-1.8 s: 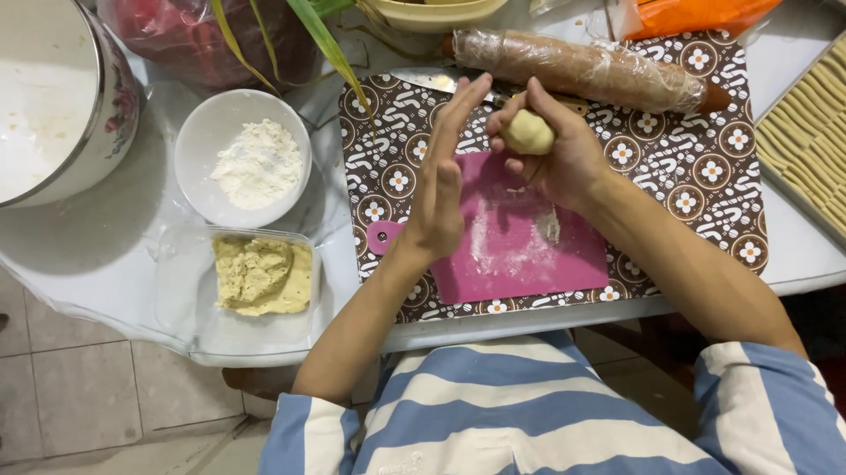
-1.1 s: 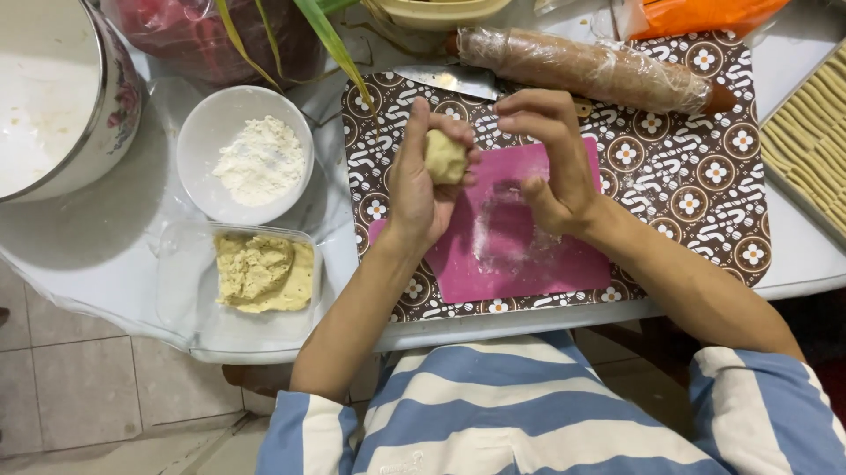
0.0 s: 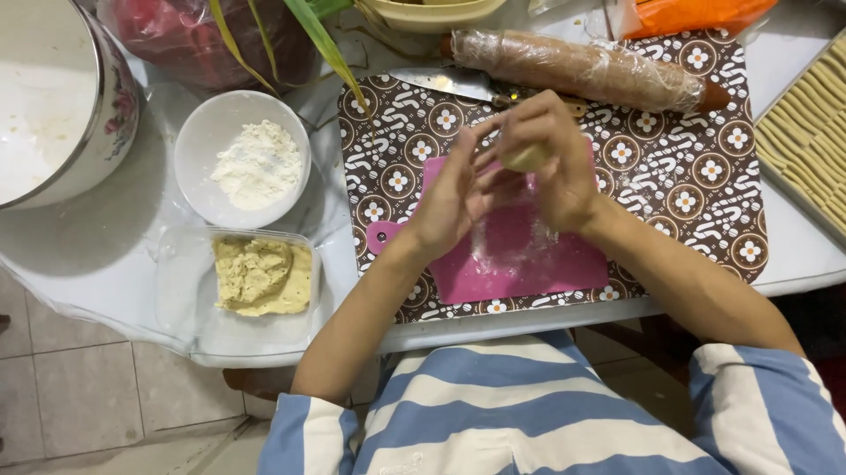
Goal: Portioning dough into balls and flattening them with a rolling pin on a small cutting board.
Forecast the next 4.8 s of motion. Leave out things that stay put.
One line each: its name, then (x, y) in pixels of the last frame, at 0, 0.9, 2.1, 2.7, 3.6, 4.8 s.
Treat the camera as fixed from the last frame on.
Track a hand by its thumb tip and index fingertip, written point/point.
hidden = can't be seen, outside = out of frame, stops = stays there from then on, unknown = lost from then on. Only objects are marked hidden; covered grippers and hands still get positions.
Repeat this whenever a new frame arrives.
small pale yellow piece of dough: (525, 158) (523, 140) (513, 157) (520, 158) (517, 152) hidden
left hand: (467, 130)/(517, 116) (456, 191)/(496, 104) (487, 208)/(531, 124) (463, 129)/(518, 115) (470, 203)/(520, 120) (462, 147)/(474, 189)
right hand: (542, 152)/(512, 147) (530, 78)/(503, 121) (523, 88)/(468, 128) (544, 173)/(502, 145) (531, 75)/(487, 125) (508, 116)/(451, 156)

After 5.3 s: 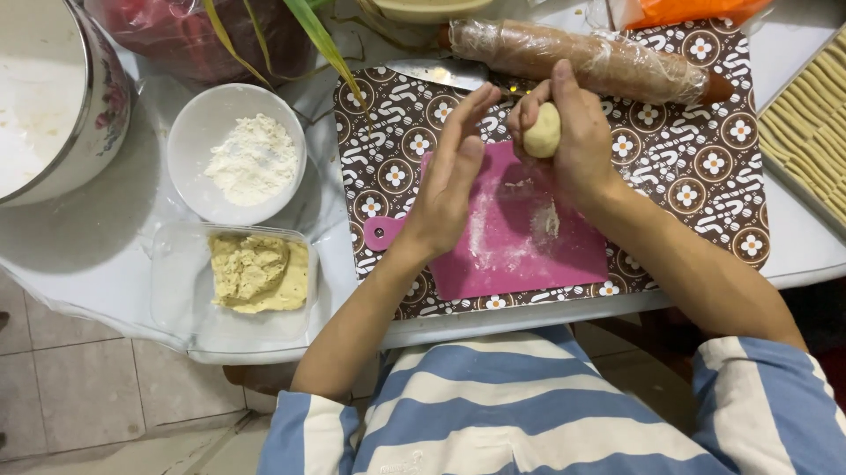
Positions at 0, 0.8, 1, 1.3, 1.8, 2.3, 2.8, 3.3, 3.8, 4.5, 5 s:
small pale yellow piece of dough: (541, 131) (517, 149) (512, 152) (549, 133) (454, 167) (506, 161) (533, 153) (452, 187) (547, 141) (456, 189) (483, 214)
left hand: (475, 140)/(489, 87) (458, 145)/(480, 177) (485, 207)/(532, 112) (470, 153)/(497, 85) (419, 109)/(469, 150) (478, 208)/(531, 114) (469, 130)/(517, 110) (419, 127)/(463, 184) (465, 171)/(498, 93) (421, 126)/(463, 172) (420, 178)/(450, 110)
right hand: (559, 67)/(527, 121) (501, 115)/(444, 137) (523, 88)/(479, 127) (568, 65)/(542, 127) (541, 158)/(498, 123) (527, 87)/(470, 128) (573, 141)/(515, 152) (506, 122)/(464, 143) (546, 71)/(532, 138) (557, 148)/(501, 118) (494, 303)/(441, 225)

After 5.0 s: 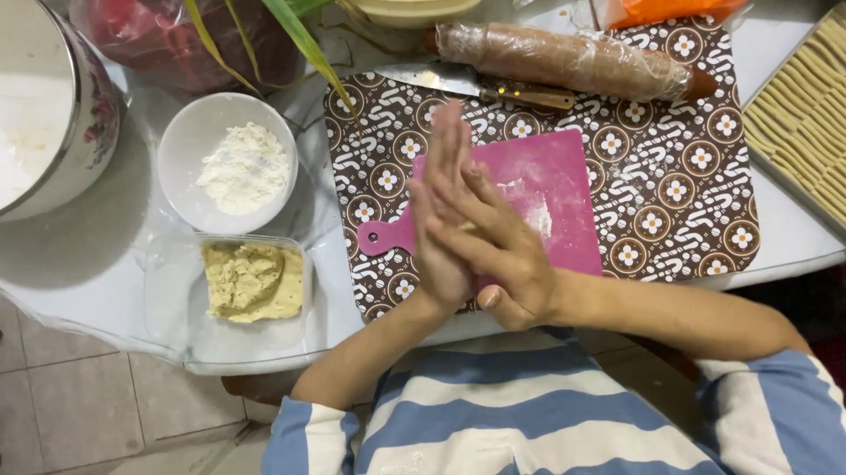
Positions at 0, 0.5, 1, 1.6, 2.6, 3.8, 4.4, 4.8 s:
small pale yellow piece of dough: (473, 214) (506, 244) (535, 234) (489, 250) (496, 240) (547, 238) (536, 241) (500, 240)
left hand: (410, 179)/(438, 111) (445, 237)/(498, 165) (472, 239)/(506, 165) (431, 192)/(507, 135) (412, 186)/(468, 107) (485, 282)/(536, 183) (504, 274)/(522, 191) (430, 205)/(489, 159)
right hand: (487, 302)/(432, 226) (547, 231)/(508, 121) (665, 209)/(571, 53) (568, 320)/(470, 203) (555, 285)/(490, 186) (630, 197)/(555, 88) (594, 193)/(555, 108) (509, 291)/(472, 205)

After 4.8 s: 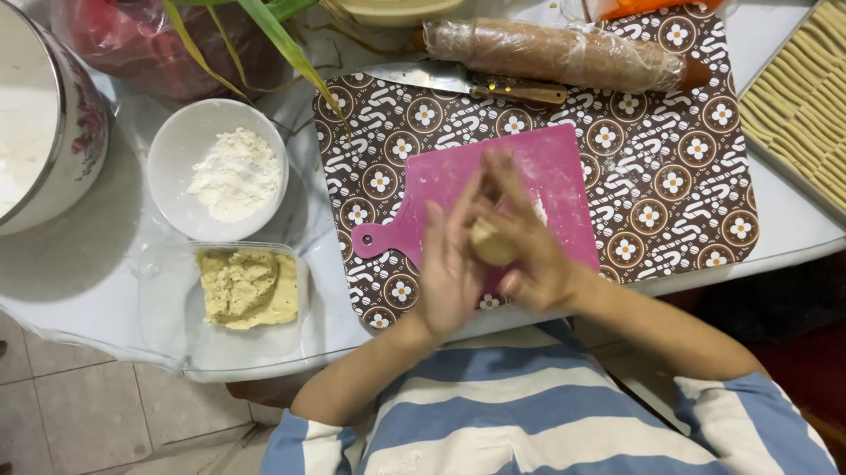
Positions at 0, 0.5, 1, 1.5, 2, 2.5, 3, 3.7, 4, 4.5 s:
small pale yellow piece of dough: (492, 241) (489, 244) (478, 247) (474, 257) (467, 240) (499, 202) (506, 213) (526, 211) (514, 209) (511, 196)
plastic-wrapped wooden rolling pin: (560, 55) (560, 55) (560, 55) (560, 55) (560, 55) (560, 55) (563, 52) (581, 69) (558, 120) (517, 190)
left hand: (421, 209)/(480, 160) (415, 211)/(475, 146) (393, 225)/(439, 120) (397, 225)/(454, 127) (417, 187)/(483, 139) (520, 224)/(523, 195) (514, 232)/(513, 187) (534, 238)/(529, 197) (508, 236)/(510, 198) (493, 282)/(495, 246)
right hand: (503, 294)/(463, 208) (520, 284)/(482, 196) (537, 300)/(484, 192) (543, 311)/(463, 214) (489, 344)/(442, 248) (599, 108)/(620, 46) (606, 93)/(618, 19) (637, 121)/(663, 51) (627, 172)/(640, 101) (593, 207)/(599, 153)

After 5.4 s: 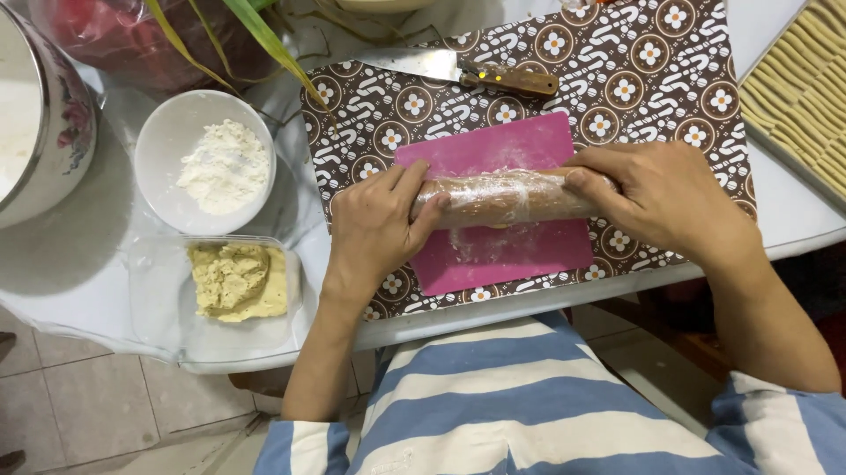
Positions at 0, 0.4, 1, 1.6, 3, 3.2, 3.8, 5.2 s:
plastic-wrapped wooden rolling pin: (500, 198) (501, 206) (499, 211) (499, 222) (495, 178) (495, 170) (485, 146) (492, 197)
left hand: (448, 195)/(426, 174) (449, 209)/(425, 186) (454, 222)/(419, 210) (457, 248)/(426, 209) (438, 160)/(414, 99) (436, 145)/(414, 86) (419, 93)/(407, 56) (458, 229)/(435, 158)
right hand: (574, 174)/(579, 178) (569, 192)/(563, 176) (566, 201)/(563, 175) (565, 234)/(569, 190) (572, 121)/(559, 137) (576, 104)/(565, 125) (574, 47)/(567, 91) (573, 188)/(559, 156)

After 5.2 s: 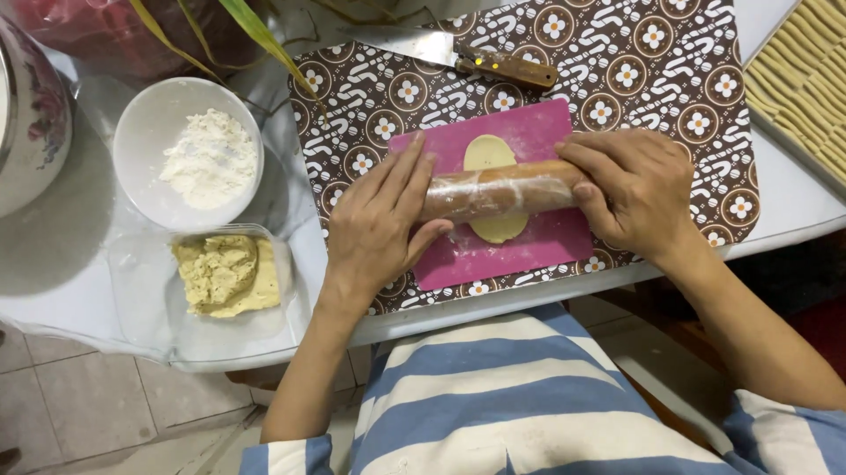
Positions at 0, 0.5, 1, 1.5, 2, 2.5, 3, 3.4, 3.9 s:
plastic-wrapped wooden rolling pin: (493, 191) (499, 222) (496, 239) (490, 182) (483, 144) (484, 169) (492, 203) (494, 232) (491, 250)
left hand: (457, 224)/(433, 150) (450, 275)/(439, 212) (459, 305)/(435, 241) (443, 200)/(415, 140) (422, 119)/(405, 84) (427, 178)/(403, 112) (437, 242)/(416, 183) (446, 288)/(423, 224) (458, 324)/(428, 261)
right hand: (577, 182)/(561, 148) (569, 241)/(566, 197) (573, 264)/(565, 224) (576, 161)/(555, 112) (574, 70)/(547, 45) (589, 126)/(561, 86) (592, 193)/(568, 148) (585, 252)/(570, 192) (586, 285)/(577, 222)

